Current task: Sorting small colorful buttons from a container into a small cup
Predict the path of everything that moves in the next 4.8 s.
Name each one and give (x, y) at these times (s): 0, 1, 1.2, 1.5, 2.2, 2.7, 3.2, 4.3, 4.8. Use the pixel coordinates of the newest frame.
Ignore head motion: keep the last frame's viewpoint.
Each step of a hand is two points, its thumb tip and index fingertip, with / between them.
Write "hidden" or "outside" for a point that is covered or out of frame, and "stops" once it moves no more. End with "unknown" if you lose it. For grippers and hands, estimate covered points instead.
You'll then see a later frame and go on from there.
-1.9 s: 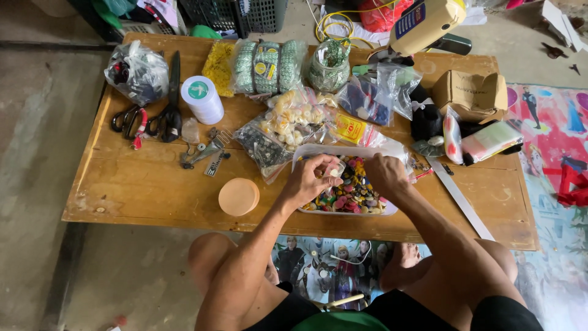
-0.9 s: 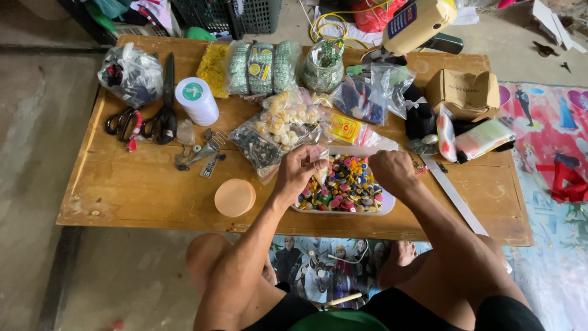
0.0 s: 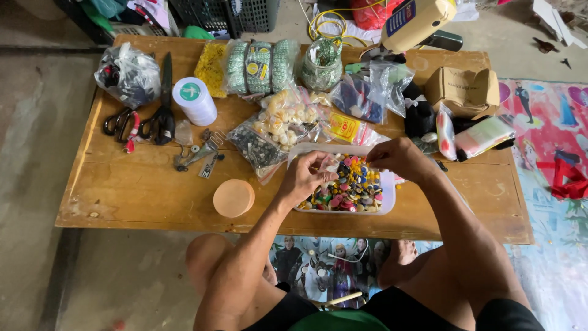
small clear bag of cream buttons: (328, 165) (322, 170) (309, 161) (303, 162) (299, 157) (299, 157) (318, 170) (327, 174) (325, 179)
left hand: (341, 175)/(336, 158) (315, 157)/(327, 151) (305, 148)/(316, 135) (306, 152)/(310, 137) (309, 157)/(308, 145) (308, 158)/(308, 146) (340, 181)/(333, 168) (326, 162)/(327, 161) (334, 169)/(333, 171)
right hand: (371, 166)/(368, 161) (346, 167)/(344, 163) (354, 169)/(354, 166) (342, 162)/(342, 161) (338, 163)/(338, 164) (329, 168)/(324, 163) (345, 156)/(344, 147) (340, 165)/(340, 163) (333, 169)/(330, 166)

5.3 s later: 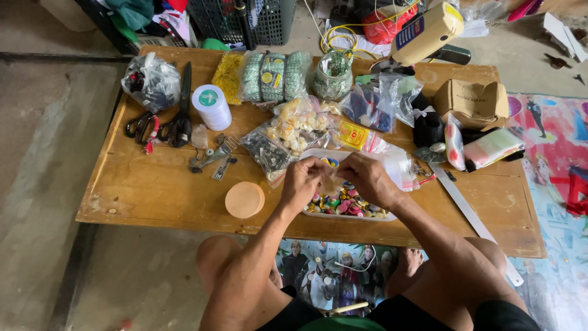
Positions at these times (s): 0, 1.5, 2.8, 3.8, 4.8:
small clear bag of cream buttons: (331, 181) (258, 117) stops
small clear bag for pink buttons: hidden hidden (377, 170) (359, 207) (345, 194)
left hand: (327, 169)/(332, 174) (315, 150)/(319, 158) (370, 183)/(362, 176) (361, 185)/(346, 194) (348, 173)/(347, 181)
right hand: (340, 172)/(337, 171) (373, 166)/(367, 158) (381, 164)/(379, 173) (359, 190)/(353, 172) (350, 198)/(351, 196)

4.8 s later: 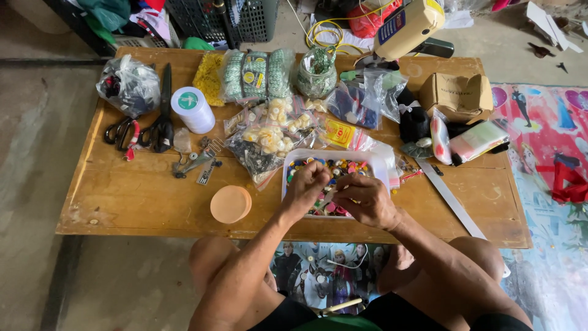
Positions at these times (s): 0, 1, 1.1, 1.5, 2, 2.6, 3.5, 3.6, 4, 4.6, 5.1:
small clear bag for pink buttons: (329, 196) (335, 194) (338, 198) (332, 189) (332, 190) (302, 177) (302, 180) (304, 179) (307, 180) (311, 180) (326, 184)
left hand: (330, 175)/(331, 182) (342, 205)/(338, 191) (350, 210)/(344, 192) (346, 196)/(345, 175) (344, 195)/(344, 171) (314, 180)/(308, 159) (316, 183)/(310, 162) (319, 185)/(312, 164) (321, 187)/(316, 167) (323, 190)/(317, 169) (338, 197)/(337, 180)
right hand: (334, 200)/(335, 198) (341, 194)/(333, 192) (340, 192)/(333, 190) (335, 190)/(330, 187) (334, 187)/(331, 182) (341, 205)/(336, 196) (348, 192)/(347, 190) (343, 191)/(339, 188) (347, 200)/(345, 200) (340, 201)/(340, 198) (346, 179)/(345, 171)

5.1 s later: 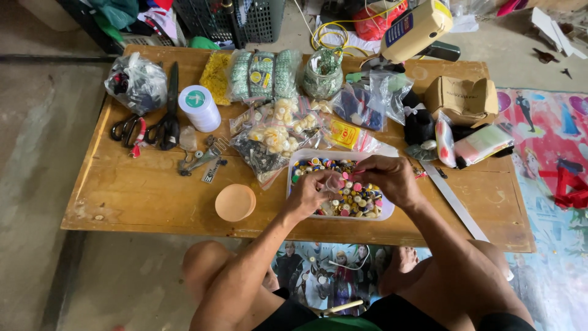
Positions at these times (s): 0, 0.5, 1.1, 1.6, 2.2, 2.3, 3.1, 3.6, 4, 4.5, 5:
small clear bag for pink buttons: (333, 185) (326, 176) (308, 174) (309, 175) (314, 176) (315, 175) (312, 164) (307, 170) (307, 171) (317, 176) (329, 180)
left hand: (344, 198)/(343, 180) (340, 185)/(334, 167) (324, 184)/(320, 162) (323, 183)/(319, 162) (327, 185)/(323, 163) (328, 186)/(325, 164) (324, 175)/(320, 155) (320, 181)/(316, 160) (323, 183)/(317, 161) (332, 188)/(330, 168) (338, 192)/(338, 172)
right hand: (353, 180)/(353, 171) (357, 174)/(354, 169) (339, 190)/(336, 186) (330, 189)/(326, 181) (342, 180)/(342, 177) (343, 179)/(342, 175) (359, 189)/(357, 188) (343, 168)/(339, 168) (337, 168)/(341, 168) (344, 179)/(343, 171) (335, 182)/(336, 175)

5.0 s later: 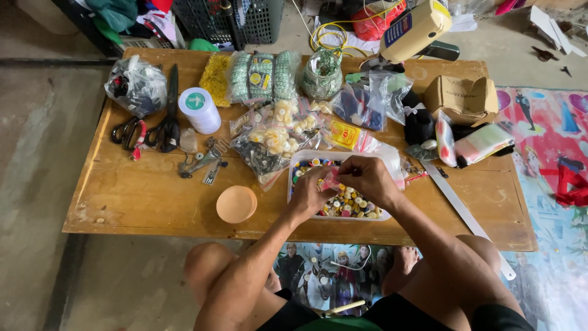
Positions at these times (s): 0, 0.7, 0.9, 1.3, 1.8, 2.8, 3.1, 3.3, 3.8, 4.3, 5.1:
small clear bag for pink buttons: (330, 180) (305, 165) (308, 166) (319, 174) (321, 172) (323, 174) (322, 175) (324, 176) (325, 177) (328, 176) (331, 179)
left hand: (338, 192)/(338, 172) (317, 173)/(311, 153) (321, 175)/(315, 154) (331, 186)/(326, 168) (333, 182)/(328, 164) (334, 186)/(330, 165) (334, 186)/(330, 166) (334, 187)/(331, 166) (335, 187)/(333, 167) (337, 187)/(335, 168) (340, 189)/(340, 171)
right hand: (336, 182)/(337, 175) (338, 169)/(332, 166) (341, 171)/(345, 164) (336, 166)/(338, 162) (362, 162)/(361, 158) (365, 174)/(356, 165) (381, 170)/(378, 172) (372, 176)/(373, 178) (374, 175)/(373, 180) (367, 165)/(363, 166) (352, 175)/(343, 175)

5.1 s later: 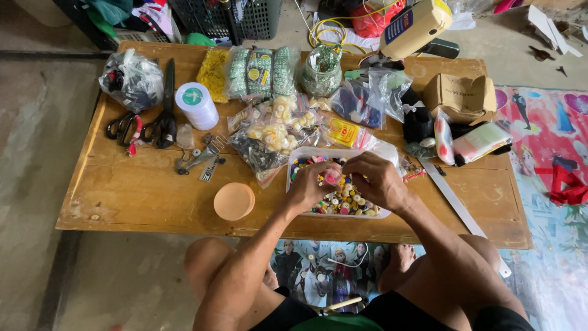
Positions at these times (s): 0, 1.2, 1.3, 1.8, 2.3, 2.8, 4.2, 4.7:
small clear bag for pink buttons: (331, 176) (301, 160) (301, 161) (298, 161) (314, 168) (323, 175) (328, 175) (315, 167)
left hand: (340, 187)/(340, 168) (313, 168)/(308, 148) (313, 168)/(308, 149) (310, 170)/(305, 150) (325, 179)/(321, 160) (332, 183)/(333, 164) (338, 185)/(337, 165) (324, 177)/(323, 159)
right hand: (353, 172)/(343, 173) (305, 190)/(314, 188) (305, 192)/(309, 193) (303, 199)/(305, 196) (338, 169)/(337, 162) (331, 175)/(327, 168) (360, 179)/(362, 176) (332, 171)/(330, 166)

